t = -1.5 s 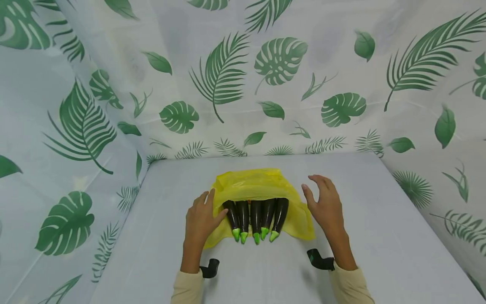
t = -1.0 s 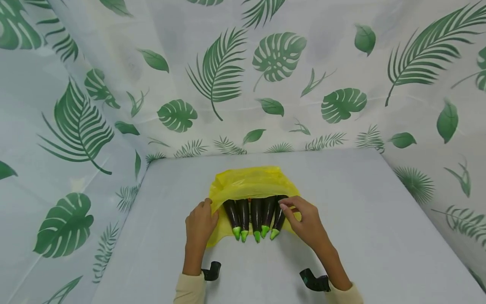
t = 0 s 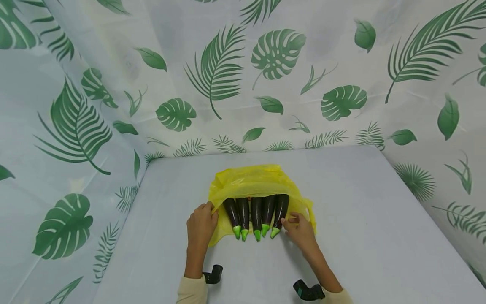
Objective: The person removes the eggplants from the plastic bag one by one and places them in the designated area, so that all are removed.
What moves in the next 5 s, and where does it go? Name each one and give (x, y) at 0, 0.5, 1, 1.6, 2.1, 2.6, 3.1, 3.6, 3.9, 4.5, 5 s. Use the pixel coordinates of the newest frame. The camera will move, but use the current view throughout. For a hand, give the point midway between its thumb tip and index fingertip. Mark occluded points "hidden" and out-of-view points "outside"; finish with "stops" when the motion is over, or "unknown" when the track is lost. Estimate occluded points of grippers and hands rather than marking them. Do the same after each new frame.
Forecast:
dark purple eggplant: (280, 214) (281, 212) (281, 212) (281, 213) (281, 213) (280, 213) (279, 215) (274, 223) (274, 224) (290, 207) (309, 193)
right hand: (295, 216) (293, 211) (294, 208) (292, 207) (293, 207) (291, 208) (289, 209) (283, 218) (283, 217) (298, 200) (319, 186)

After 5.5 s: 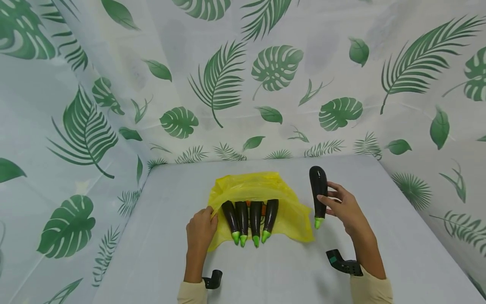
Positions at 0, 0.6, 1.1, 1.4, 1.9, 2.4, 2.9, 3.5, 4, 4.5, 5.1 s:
dark purple eggplant: (320, 193) (325, 199) (323, 205) stops
right hand: (329, 188) (335, 193) (333, 202) (333, 203) (333, 201) (333, 200) (333, 199) (335, 199) (336, 196) (332, 185) (317, 182)

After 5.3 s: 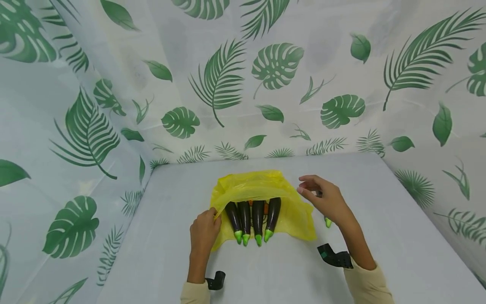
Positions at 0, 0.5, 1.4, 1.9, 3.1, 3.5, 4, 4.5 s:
right hand: (306, 184) (275, 224) (282, 219) (285, 215) (284, 210) (283, 210) stops

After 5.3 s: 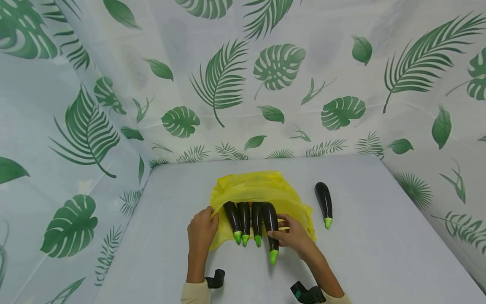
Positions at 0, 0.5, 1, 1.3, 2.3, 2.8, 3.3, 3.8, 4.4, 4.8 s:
dark purple eggplant: (271, 229) (273, 226) (292, 211) (312, 198) (336, 201) (340, 201) (338, 201) stops
right hand: (280, 223) (282, 219) (301, 205) (322, 196) (345, 201) (351, 201) stops

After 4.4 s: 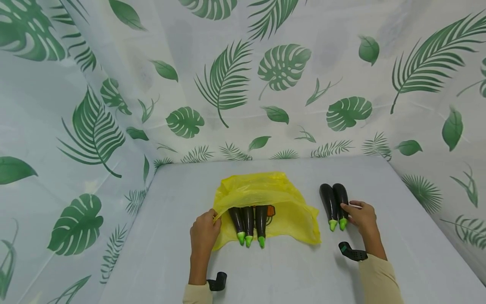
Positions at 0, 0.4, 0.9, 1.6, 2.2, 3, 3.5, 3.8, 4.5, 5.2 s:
right hand: (354, 204) (355, 203) (362, 200) (347, 181) (302, 211) (282, 220) (277, 218) (272, 220) (270, 222) (268, 224)

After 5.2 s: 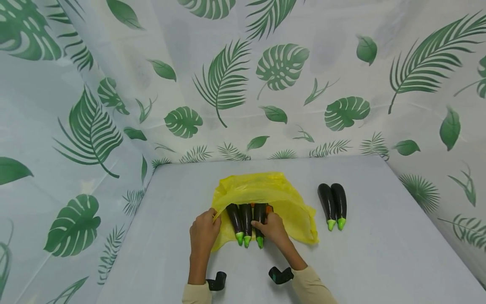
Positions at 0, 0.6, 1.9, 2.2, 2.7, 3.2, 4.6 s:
dark purple eggplant: (260, 222) (260, 222) (263, 223) (263, 224) (262, 224) (263, 226) (268, 231)
right hand: (267, 224) (266, 223) (271, 223) (271, 224) (270, 222) (272, 224) (277, 231)

